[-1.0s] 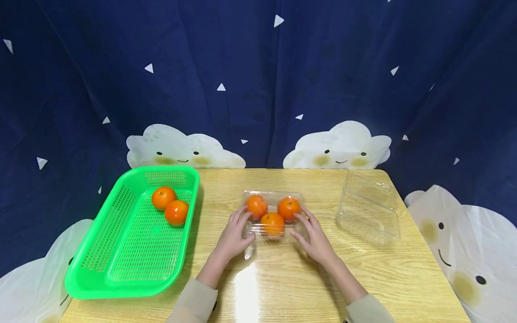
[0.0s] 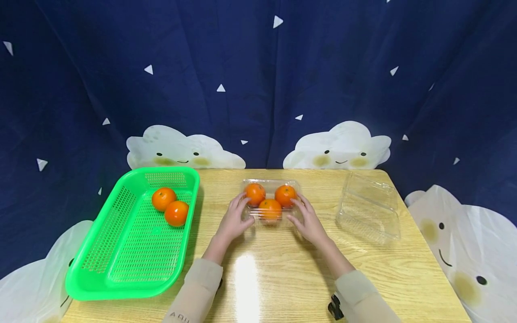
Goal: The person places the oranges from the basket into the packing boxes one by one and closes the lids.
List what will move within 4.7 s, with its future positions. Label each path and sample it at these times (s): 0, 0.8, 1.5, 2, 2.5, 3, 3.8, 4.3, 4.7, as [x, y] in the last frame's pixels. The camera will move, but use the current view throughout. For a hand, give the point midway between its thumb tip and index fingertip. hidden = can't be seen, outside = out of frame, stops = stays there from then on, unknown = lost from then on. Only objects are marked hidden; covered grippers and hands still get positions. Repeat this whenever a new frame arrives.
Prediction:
clear plastic box packed with three oranges: [271, 202] [269, 193] [268, 187] [267, 184] stops
left hand: [254, 208] [252, 198] [252, 192] [251, 189] [252, 186] [252, 185] [252, 188] [270, 196] [286, 201]
right hand: [291, 208] [289, 198] [287, 192] [287, 188] [286, 184] [286, 184] [292, 187] [310, 193] [333, 197]

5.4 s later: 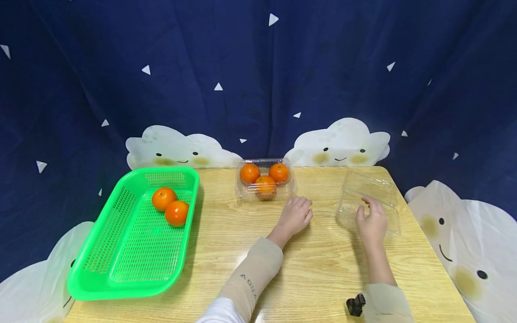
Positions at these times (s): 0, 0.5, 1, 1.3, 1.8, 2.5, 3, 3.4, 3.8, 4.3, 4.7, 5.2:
open clear plastic clamshell box: [369, 204] [369, 204] [369, 204] [368, 205] [368, 207] [363, 211] [360, 213] [357, 215] [354, 217] [347, 224] [344, 225] [343, 225]
left hand: [313, 206] [328, 208] [338, 208] [341, 207] [339, 211] [334, 216] [332, 218] [331, 219] [329, 218] [323, 216] stops
right hand: [364, 202] [381, 209] [393, 215] [398, 218] [399, 225] [393, 232] [390, 234] [388, 236] [386, 240] [383, 244] stops

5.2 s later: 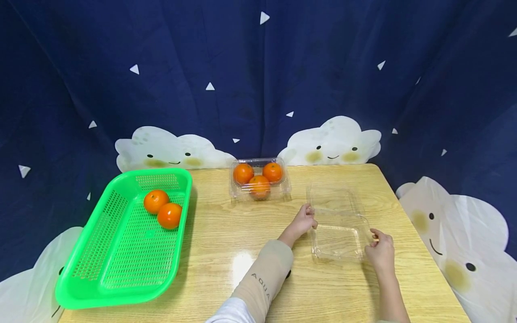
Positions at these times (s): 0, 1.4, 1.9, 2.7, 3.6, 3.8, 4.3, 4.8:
open clear plastic clamshell box: [337, 223] [329, 218] [326, 216] [317, 214] [297, 213] [294, 213] [284, 213] [277, 213]
left hand: [315, 214] [308, 212] [305, 212] [294, 212] [275, 214] [272, 213] [264, 214] [257, 213]
right hand: [374, 240] [362, 234] [357, 232] [345, 232] [326, 229] [322, 228] [314, 228] [306, 229]

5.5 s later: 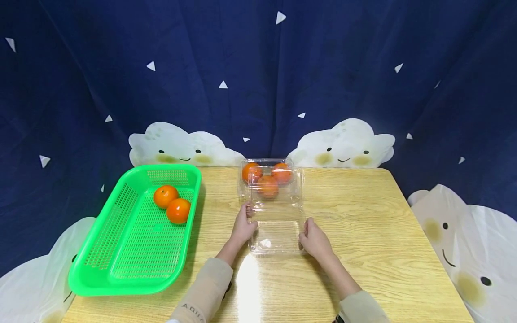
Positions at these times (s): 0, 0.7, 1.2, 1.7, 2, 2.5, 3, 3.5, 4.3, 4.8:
left hand: [255, 212] [252, 212] [248, 211] [246, 211] [246, 211] [244, 209] [234, 199] [220, 195] [196, 195] [189, 192]
right hand: [305, 233] [303, 229] [297, 224] stops

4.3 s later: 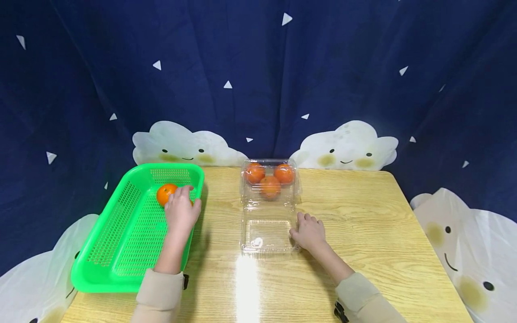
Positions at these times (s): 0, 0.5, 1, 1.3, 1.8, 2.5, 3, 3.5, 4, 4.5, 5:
orange: [182, 210] [182, 210] [182, 210] [182, 210] [182, 210] [182, 209] [182, 209] [183, 208] [182, 205] [182, 199] [185, 192]
left hand: [198, 194] [191, 191] [186, 192] [186, 195] [190, 201] [188, 205] [189, 206] [191, 206] [190, 203] [188, 197] [191, 191]

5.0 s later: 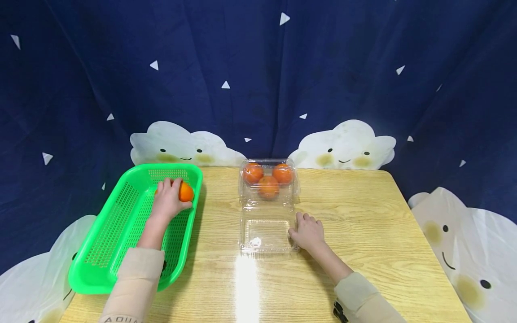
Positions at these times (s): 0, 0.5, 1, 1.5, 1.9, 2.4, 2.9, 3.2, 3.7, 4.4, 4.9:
orange: [183, 193] [196, 187] [215, 185] [232, 189] [244, 193] [257, 199] [268, 205] [270, 209] [277, 214] [283, 220] [284, 223]
left hand: [189, 191] [202, 185] [221, 185] [239, 189] [251, 193] [264, 198] [274, 206] [277, 209] [283, 215] [290, 221] [291, 224]

